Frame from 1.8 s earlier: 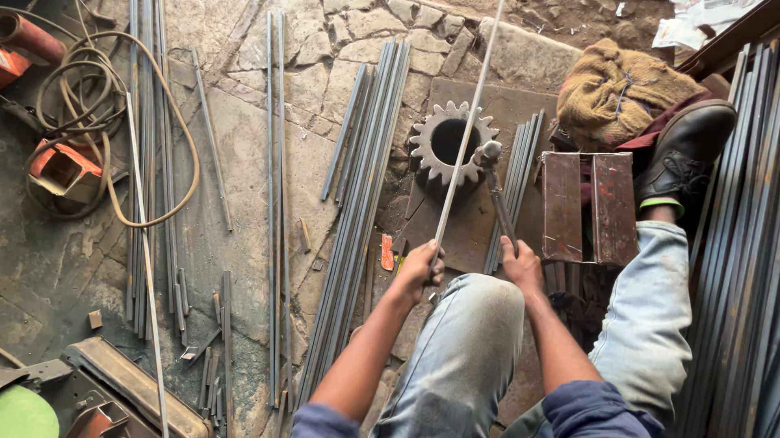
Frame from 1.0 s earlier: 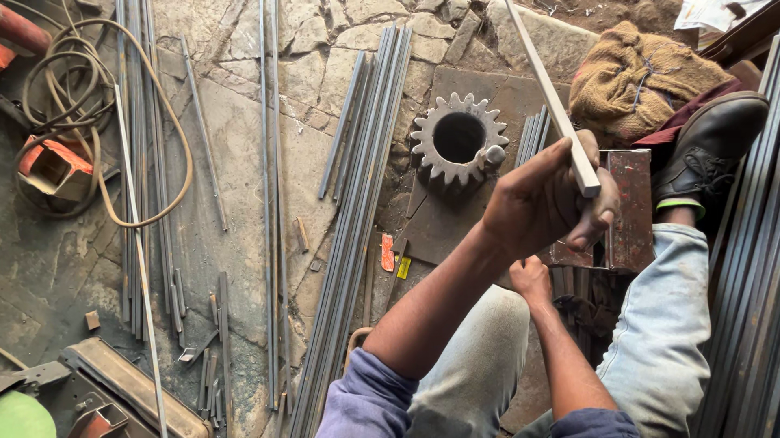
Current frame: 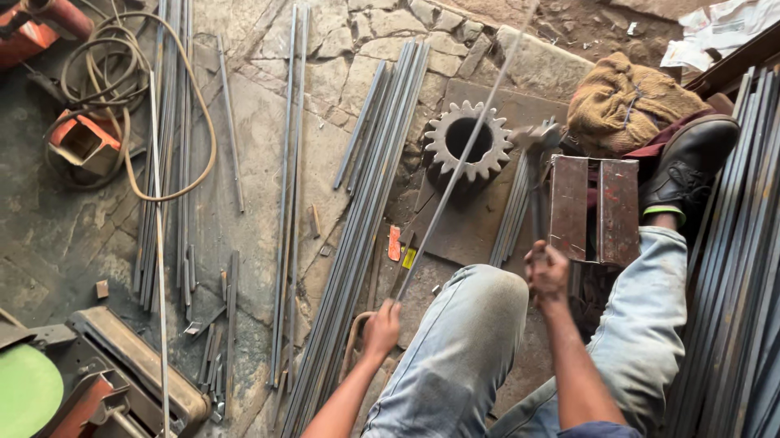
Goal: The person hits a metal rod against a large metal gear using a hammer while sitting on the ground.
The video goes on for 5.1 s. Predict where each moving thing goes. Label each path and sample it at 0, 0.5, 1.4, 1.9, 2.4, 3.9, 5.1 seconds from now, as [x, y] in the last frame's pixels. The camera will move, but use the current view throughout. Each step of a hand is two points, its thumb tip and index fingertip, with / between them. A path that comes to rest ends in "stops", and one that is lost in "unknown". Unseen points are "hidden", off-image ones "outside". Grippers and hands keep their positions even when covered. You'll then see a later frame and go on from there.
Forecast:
long square metal rod: [467, 151] [447, 216] [546, 123] [593, 100] [524, 129] [521, 133] [609, 77]
hammer with metal handle: [536, 189] [528, 163] [501, 190] [502, 201] [515, 208] [514, 206] [507, 201]
left hand: [397, 305]/[395, 308] [356, 388]/[353, 388] [539, 185]/[561, 208] [609, 168]/[631, 194] [514, 204]/[528, 219] [495, 206]/[512, 219] [619, 135]/[654, 151]
right hand: [539, 243]/[527, 261] [527, 202]/[519, 210] [509, 240]/[512, 251] [508, 242]/[509, 254] [522, 246]/[515, 262] [517, 241]/[513, 261] [509, 260]/[520, 258]

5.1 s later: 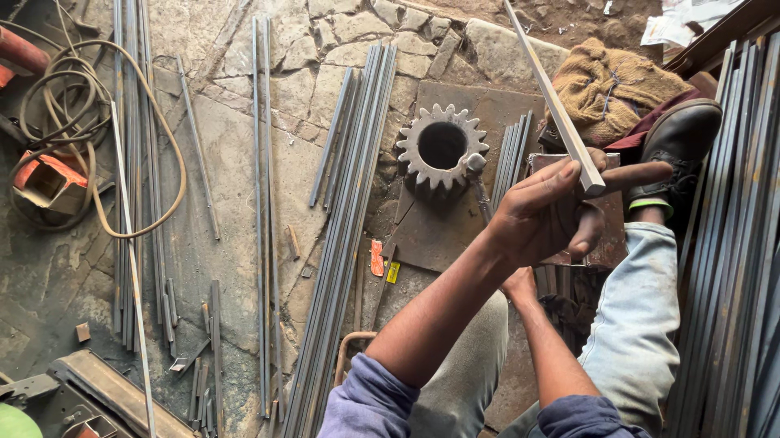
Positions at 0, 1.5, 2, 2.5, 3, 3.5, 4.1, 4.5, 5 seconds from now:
long square metal rod: [550, 95] [431, 200] [431, 174] [476, 118] [518, 96] [483, 121] [406, 149] [399, 159] [466, 144]
hammer with metal handle: [484, 204] [530, 157] [480, 200] [483, 194] [485, 187] [490, 213] [489, 209] [529, 252] outside
left hand: [567, 157]/[603, 173] [359, 386]/[357, 392] [367, 358]/[367, 357] [480, 189]/[502, 212] [535, 153]/[553, 191] [480, 172]/[509, 186] [374, 285]/[379, 300] [404, 220]/[412, 237] [479, 182]/[501, 185]
right hand: [491, 265]/[502, 261] [519, 221]/[506, 227] [492, 234]/[495, 254] [498, 247]/[498, 255] [498, 255]/[505, 258] [500, 242]/[502, 260] [500, 240]/[502, 265] [533, 318]/[514, 318] [547, 395]/[562, 400]

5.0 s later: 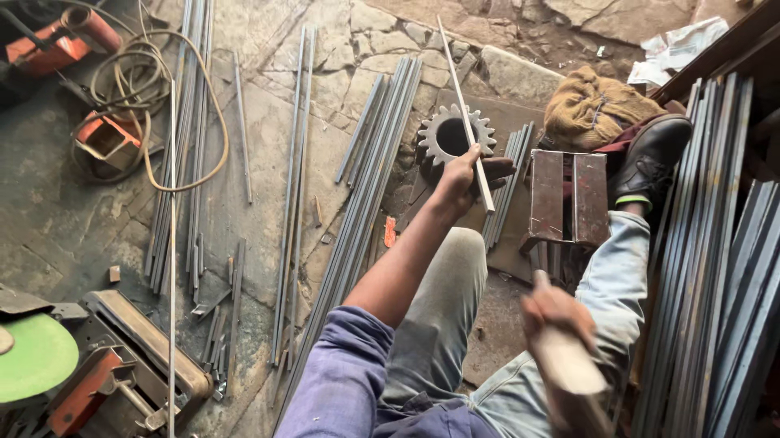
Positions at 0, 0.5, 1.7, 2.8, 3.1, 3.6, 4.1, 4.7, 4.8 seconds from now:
long square metal rod: [466, 117] [418, 113] [347, 234] hidden hidden hidden hidden hidden hidden
long square metal rod: [173, 262] [173, 262] [173, 262] [173, 262] [178, 259] [199, 265] [279, 316] [428, 131] [438, 120]
hammer with metal handle: [565, 359] [573, 296] [524, 302] [495, 320] [502, 312] [495, 323] [491, 331] [483, 332] [483, 331]
left hand: [474, 148]/[491, 153] [397, 210]/[398, 216] [305, 354]/[306, 368] [219, 336]/[183, 331] [194, 336]/[164, 337] [220, 399]/[225, 420] outside [385, 253]/[386, 251] [397, 233]/[397, 239]
right hand: [512, 288]/[524, 294] [536, 296]/[542, 311] [501, 295]/[505, 306] [480, 299]/[481, 308] [486, 299]/[487, 310] [481, 295]/[486, 308] [474, 303]/[482, 311] [474, 313]/[472, 317] [473, 313]/[468, 318]

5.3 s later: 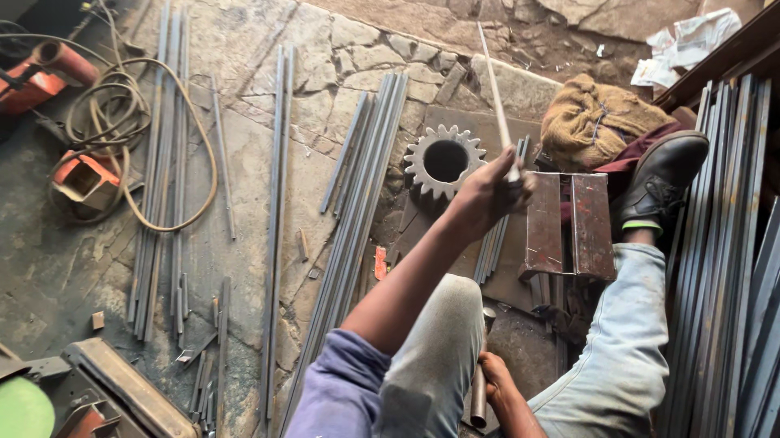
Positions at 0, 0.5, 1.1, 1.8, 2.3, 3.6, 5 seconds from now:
long square metal rod: [497, 105] [520, 80] [489, 118] [459, 134] [459, 138] [472, 228] [453, 168]
hammer with metal handle: [480, 369] [480, 395] [493, 408] [516, 239] [488, 160] [472, 214] [483, 217]
left hand: [506, 149]/[518, 169] [524, 123]/[545, 133] [489, 160]/[501, 177] [412, 240]/[412, 250] [405, 257]/[405, 267] [473, 302]/[488, 309] [386, 293]/[388, 292]
right hand: [472, 350]/[463, 351] [471, 348]/[464, 350] [485, 355]/[479, 350] [516, 275]/[519, 235] [492, 195]/[485, 207] [482, 237]/[479, 254] [491, 240]/[482, 251]

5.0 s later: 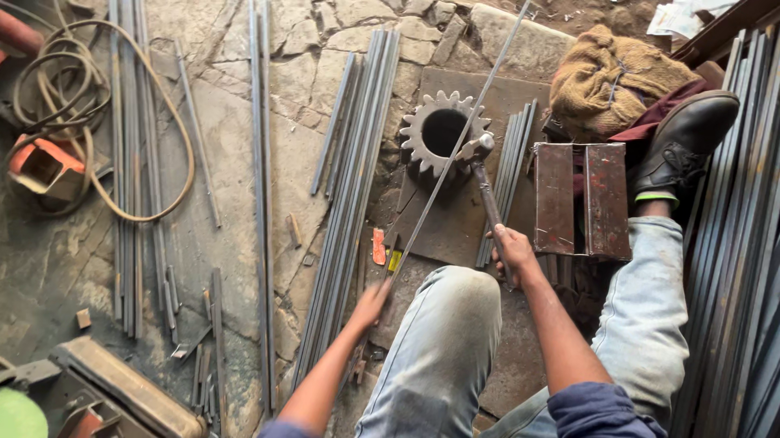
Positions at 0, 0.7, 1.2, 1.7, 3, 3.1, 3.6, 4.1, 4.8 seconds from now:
long square metal rod: [456, 148] [463, 127] [445, 163] [415, 211] [150, 237] [78, 286] [353, 211] [532, 270] [580, 263]
hammer with metal handle: [489, 201] [514, 171] [505, 163] [488, 157] [484, 270] [484, 269] [484, 270] [488, 288] [476, 272]
left hand: [389, 283]/[390, 281] [404, 229]/[404, 235] [386, 263]/[385, 264] [352, 319]/[354, 320] [112, 234]/[172, 224] outside/[68, 189] [387, 184]/[409, 167] [524, 262]/[522, 222] [540, 212]/[569, 231]
right hand: [499, 226]/[488, 237] [520, 213]/[509, 221] [507, 194]/[503, 207] [497, 187]/[493, 199] [489, 289]/[492, 297] [488, 289]/[491, 293] [489, 293]/[493, 298] [485, 291]/[488, 296] [480, 296]/[482, 298]

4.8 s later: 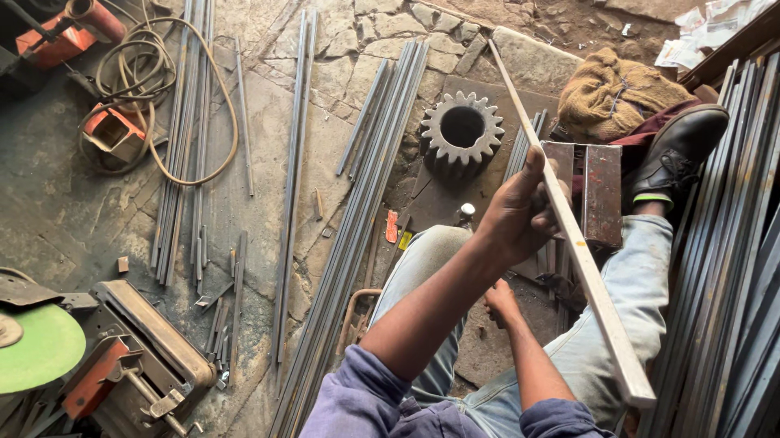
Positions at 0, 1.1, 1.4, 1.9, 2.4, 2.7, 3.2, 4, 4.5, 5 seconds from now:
long square metal rod: [557, 201] [541, 224] [479, 232] [412, 195] [413, 218] [423, 187] [460, 95] [509, 50] [518, 31] [468, 117]
hammer with metal handle: [480, 258] [481, 265] [488, 270] [499, 196] [476, 161] [485, 170] [493, 176] [491, 176] [497, 179] [496, 186]
left hand: [527, 154]/[550, 174] [516, 167]/[530, 202] [466, 205]/[485, 224] [339, 336]/[343, 339] [324, 368]/[325, 375] [336, 332]/[340, 335] [454, 162]/[466, 167] [518, 95]/[540, 119] [531, 65]/[554, 127] [443, 202]/[442, 220]
right hand: [482, 280]/[484, 284] [482, 280]/[483, 287] [485, 277]/[481, 287] [501, 232]/[494, 238] [484, 180]/[488, 185] [489, 197]/[495, 203] [495, 202]/[500, 214] [497, 219]/[505, 220] [496, 217]/[500, 224] [498, 215]/[493, 232]

